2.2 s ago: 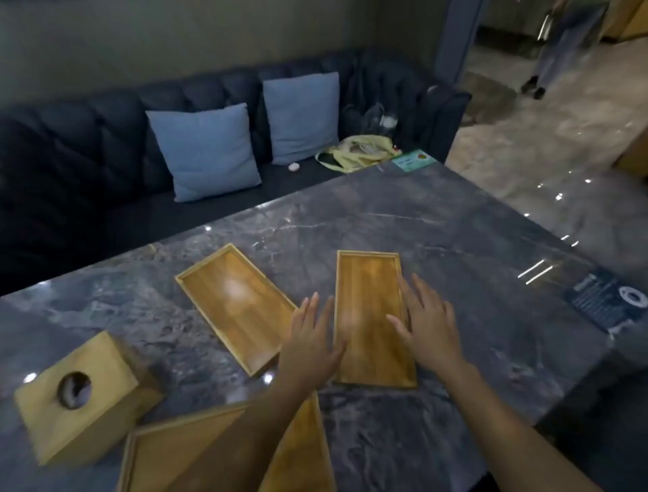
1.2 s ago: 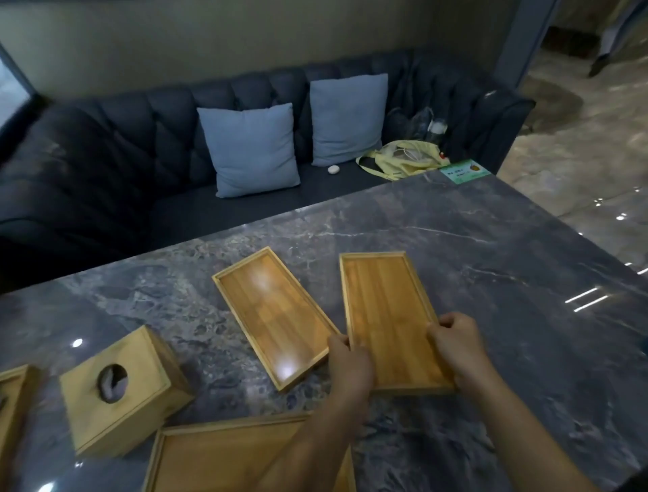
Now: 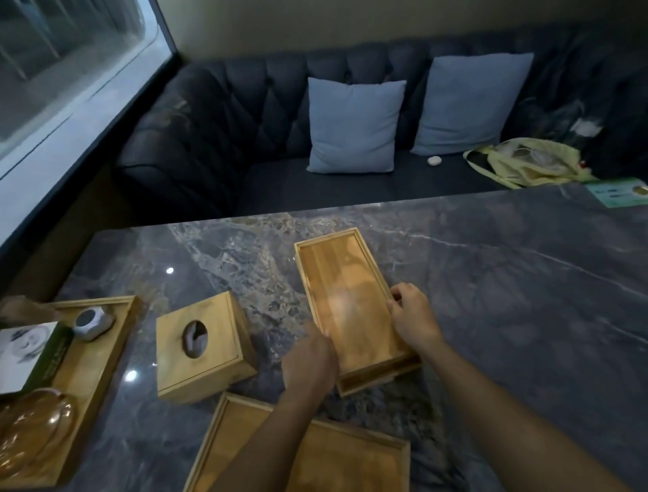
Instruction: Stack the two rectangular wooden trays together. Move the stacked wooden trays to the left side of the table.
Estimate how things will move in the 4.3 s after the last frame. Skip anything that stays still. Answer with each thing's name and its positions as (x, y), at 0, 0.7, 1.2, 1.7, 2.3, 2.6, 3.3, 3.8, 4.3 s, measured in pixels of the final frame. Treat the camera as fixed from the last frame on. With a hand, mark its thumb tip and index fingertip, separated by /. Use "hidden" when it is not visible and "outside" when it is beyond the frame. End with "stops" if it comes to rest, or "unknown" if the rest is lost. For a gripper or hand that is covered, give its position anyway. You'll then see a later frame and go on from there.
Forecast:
rectangular wooden tray: (350, 301) (352, 307) (344, 305) (344, 306) (343, 308) (341, 311) (339, 316) (339, 316) hidden
rectangular wooden tray: (304, 462) (304, 462) (304, 462) (304, 462) (304, 462) (304, 462) outside (294, 360) (335, 316)
left hand: (327, 330)/(314, 325) (361, 395)/(343, 362) (316, 383)/(312, 367) (312, 380)/(313, 371) (309, 384)/(313, 372) (290, 389)/(285, 370) (195, 448)/(196, 458) (175, 356)/(152, 343) (297, 362)/(313, 375)
right hand: (388, 297)/(386, 298) (395, 349)/(401, 316) (377, 364)/(382, 319) (390, 375)/(390, 366) (395, 384)/(396, 376) (382, 376)/(390, 370) (329, 421)/(332, 421) (362, 333)/(362, 341) (387, 305)/(384, 321)

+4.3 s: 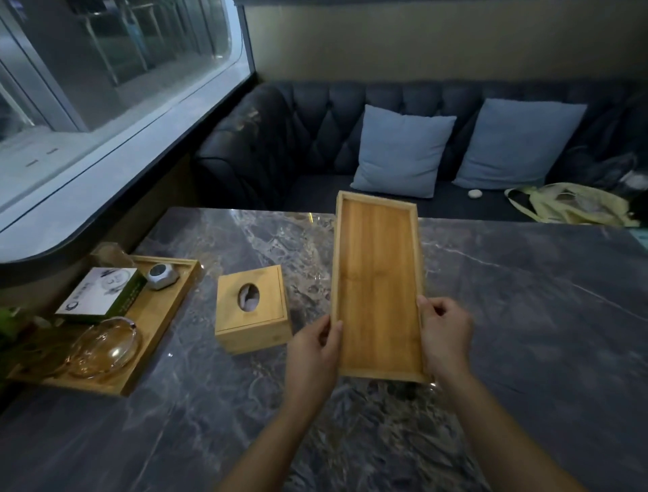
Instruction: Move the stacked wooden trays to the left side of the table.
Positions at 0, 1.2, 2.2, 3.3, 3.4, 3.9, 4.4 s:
rectangular wooden tray: (378, 286) (377, 291) (376, 289) (377, 291) (378, 292) (377, 294) (376, 263)
left hand: (340, 318)/(351, 332) (348, 311)/(340, 314) (347, 349)/(345, 341) (340, 308)/(325, 300) (338, 301)/(330, 297) (345, 282)/(348, 275) (341, 246)/(347, 233)
right hand: (421, 293)/(416, 307) (403, 296)/(414, 294) (415, 364)/(416, 354) (417, 315)/(420, 312) (411, 308)/(413, 310) (408, 283)/(400, 283) (414, 268)/(396, 266)

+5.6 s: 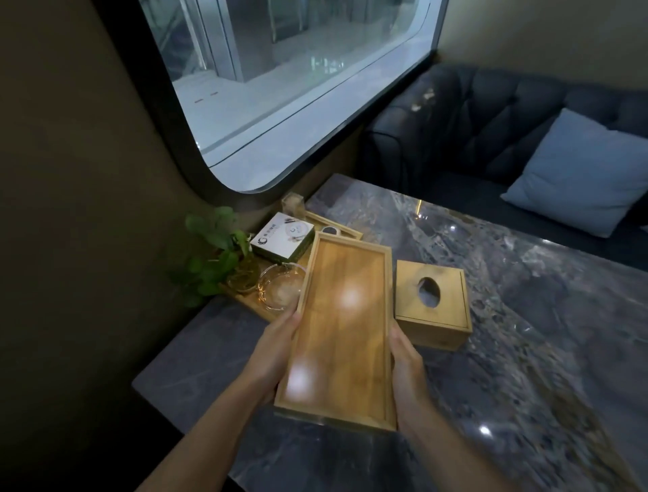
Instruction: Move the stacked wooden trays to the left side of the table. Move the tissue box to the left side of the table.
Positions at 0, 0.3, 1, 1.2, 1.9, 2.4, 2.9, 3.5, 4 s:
rectangular wooden tray: (342, 327) (372, 343) (391, 327) (382, 315) (360, 295) stops
wooden tissue box: (432, 302) (432, 302) (432, 302) (432, 302) (432, 302) (432, 302) (432, 302) (432, 302) (495, 319)
left hand: (305, 307)/(318, 292) (339, 315)/(359, 306) (360, 310)/(374, 299) (341, 309)/(355, 313) (288, 329)/(304, 334) (287, 326)/(305, 326) (286, 319)/(303, 325) (420, 266)/(415, 259) (492, 328)/(470, 307)
right hand: (389, 326)/(373, 313) (419, 340)/(410, 331) (432, 338)/(426, 324) (420, 324)/(418, 314) (392, 305)/(394, 297) (399, 286)/(394, 284) (409, 261)/(405, 263) (457, 230)/(447, 231) (517, 311)/(512, 319)

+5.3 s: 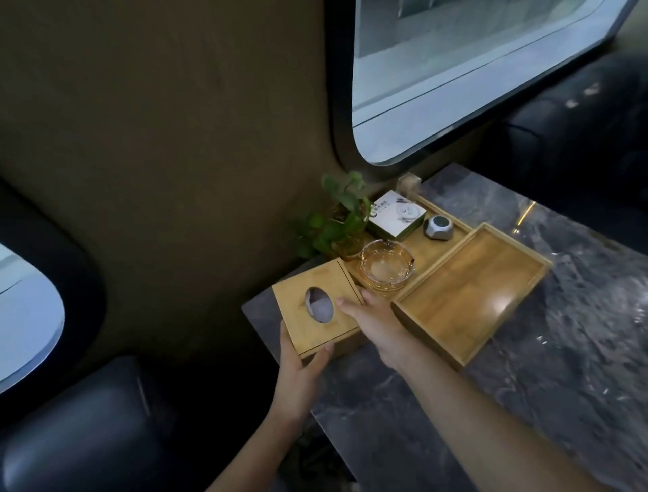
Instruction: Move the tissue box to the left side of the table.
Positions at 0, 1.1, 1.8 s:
wooden tissue box: (320, 307) (336, 302) (338, 297)
left hand: (339, 339)/(303, 305) (326, 298)/(317, 303) (324, 291)/(301, 294)
right hand: (335, 297)/(338, 286) (367, 297)/(364, 305) (369, 303)/(367, 306)

